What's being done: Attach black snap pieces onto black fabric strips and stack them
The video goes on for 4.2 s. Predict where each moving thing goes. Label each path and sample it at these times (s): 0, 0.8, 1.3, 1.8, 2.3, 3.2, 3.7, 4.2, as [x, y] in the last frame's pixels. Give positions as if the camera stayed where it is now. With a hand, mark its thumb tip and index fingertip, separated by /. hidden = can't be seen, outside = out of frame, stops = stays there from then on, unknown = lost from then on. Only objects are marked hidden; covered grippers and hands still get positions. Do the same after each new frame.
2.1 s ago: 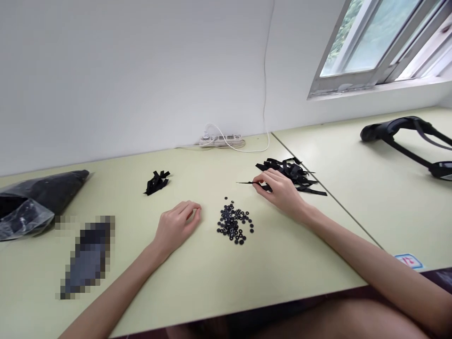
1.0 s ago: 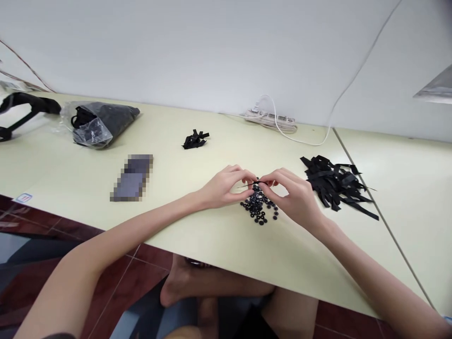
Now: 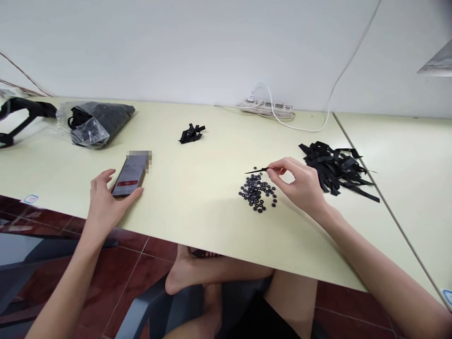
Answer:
black fabric strip: [262, 169] [263, 173] [244, 163] [241, 162] [245, 165] [251, 165] [261, 164] [266, 165]
left hand: [138, 187]/[116, 170] [264, 170]/[262, 170] [245, 163]/[247, 155] [245, 161]/[248, 158] [247, 168]/[250, 160] [252, 174]/[258, 157] [258, 176]/[266, 160] [257, 182]/[271, 161]
right hand: [271, 170]/[269, 174] [267, 172]/[262, 176] [263, 174]/[260, 174] [263, 174]/[260, 176] [261, 174]/[258, 175] [262, 171]/[261, 172] [258, 175]/[265, 172] [260, 176]/[268, 173]

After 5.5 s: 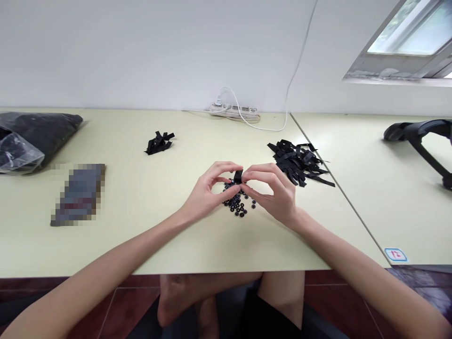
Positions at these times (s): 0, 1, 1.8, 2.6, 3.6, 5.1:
black fabric strip: [238, 177] [241, 179] [240, 203] [247, 207] [248, 203] [232, 183]
left hand: [241, 186]/[244, 171] [236, 184]/[237, 181] [239, 196]/[241, 198] [240, 194]/[242, 196] [241, 190]/[243, 190] [223, 176]/[228, 179]
right hand: [243, 183]/[241, 181] [245, 183]/[246, 184] [253, 205]/[248, 216] [256, 200]/[245, 214] [248, 192]/[245, 196] [241, 197]/[240, 198]

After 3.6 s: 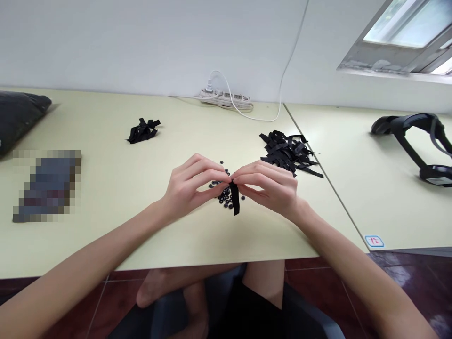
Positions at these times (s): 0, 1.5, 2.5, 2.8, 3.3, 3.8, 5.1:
black fabric strip: [234, 194] [219, 174] [227, 184] [226, 185] [228, 183] [239, 186] [232, 183]
left hand: [228, 181]/[230, 181] [211, 166]/[215, 170] [220, 179]/[223, 181] [220, 182]/[224, 183] [222, 183]/[225, 185] [224, 175]/[227, 176] [238, 186]/[230, 183]
right hand: [236, 183]/[231, 187] [230, 189]/[229, 190] [230, 176]/[229, 174] [227, 183]/[228, 182] [224, 183]/[228, 177] [235, 182]/[237, 175] [229, 178]/[241, 174]

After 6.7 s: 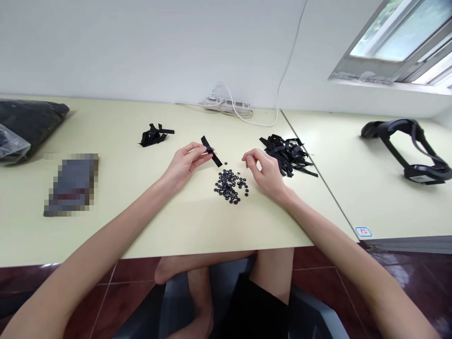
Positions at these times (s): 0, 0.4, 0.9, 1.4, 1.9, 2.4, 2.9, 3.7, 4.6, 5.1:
black fabric strip: [211, 152] [184, 135] [186, 136] [183, 133] [188, 142] [191, 147] [182, 163] hidden hidden hidden
small black snap piece: [211, 151] [184, 135] [186, 136] [184, 133] hidden hidden hidden hidden hidden hidden
left hand: [207, 146]/[205, 151] [185, 134]/[178, 134] [187, 135]/[181, 133] [185, 132]/[178, 129] [184, 136]/[182, 132] [195, 145]/[184, 135] [189, 158]/[183, 152] [160, 128]/[163, 123] [203, 154]/[206, 159] [202, 153]/[205, 158]
right hand: [248, 157]/[244, 164] [250, 156]/[246, 163] [249, 157]/[245, 164] [245, 158]/[242, 164] [243, 158]/[242, 165] [247, 155]/[244, 162] [244, 157]/[242, 163] [300, 131]/[291, 137] [269, 152]/[266, 153] [264, 150]/[258, 154]

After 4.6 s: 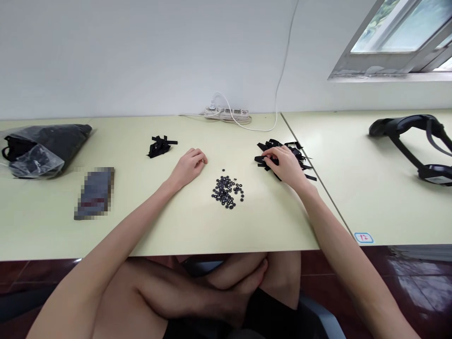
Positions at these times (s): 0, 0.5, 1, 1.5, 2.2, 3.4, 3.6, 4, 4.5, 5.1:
black fabric strip: [264, 158] [256, 156] [237, 164] [230, 168] [210, 161] [217, 170] [217, 169] [218, 170] [220, 171] [215, 179]
left hand: [203, 162]/[206, 166] [202, 161]/[205, 166] [203, 162]/[206, 165] [206, 163]/[213, 159] [210, 168]/[213, 168] [219, 179]/[220, 165] [218, 178]/[221, 164] [218, 179]/[221, 163] [220, 181]/[223, 161] [218, 174]/[217, 171]
right hand: [266, 158]/[263, 158] [258, 157]/[254, 160] [242, 162]/[237, 166] [236, 166]/[232, 169] [238, 158]/[233, 160] [220, 172]/[222, 171] [218, 173]/[220, 174] [216, 171]/[219, 171] [220, 167]/[221, 166] [218, 173]/[217, 172]

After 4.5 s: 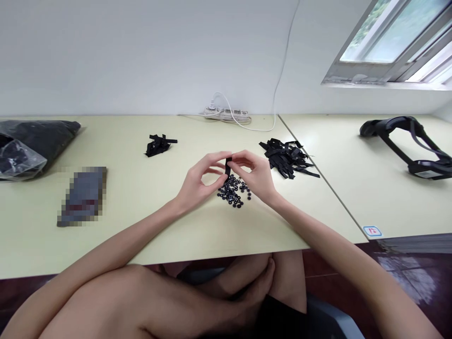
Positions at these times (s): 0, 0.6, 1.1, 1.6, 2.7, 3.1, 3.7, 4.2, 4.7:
black fabric strip: [228, 167] [223, 176] [224, 175] [224, 177] [224, 169] [227, 172] [229, 175] [232, 181] [234, 180]
left hand: [229, 177]/[232, 156] [227, 169]/[225, 167] [228, 170]/[222, 171] [230, 172]/[225, 174] [228, 169]/[223, 168] [228, 171]/[225, 169] [226, 171]/[226, 170] [226, 177]/[227, 179] [227, 178]/[229, 178]
right hand: [228, 163]/[228, 163] [227, 169]/[226, 168] [224, 169]/[226, 166] [228, 170]/[222, 169] [227, 168]/[225, 170] [227, 168]/[227, 166] [232, 170]/[228, 173] [229, 180]/[229, 180] [237, 174]/[230, 177]

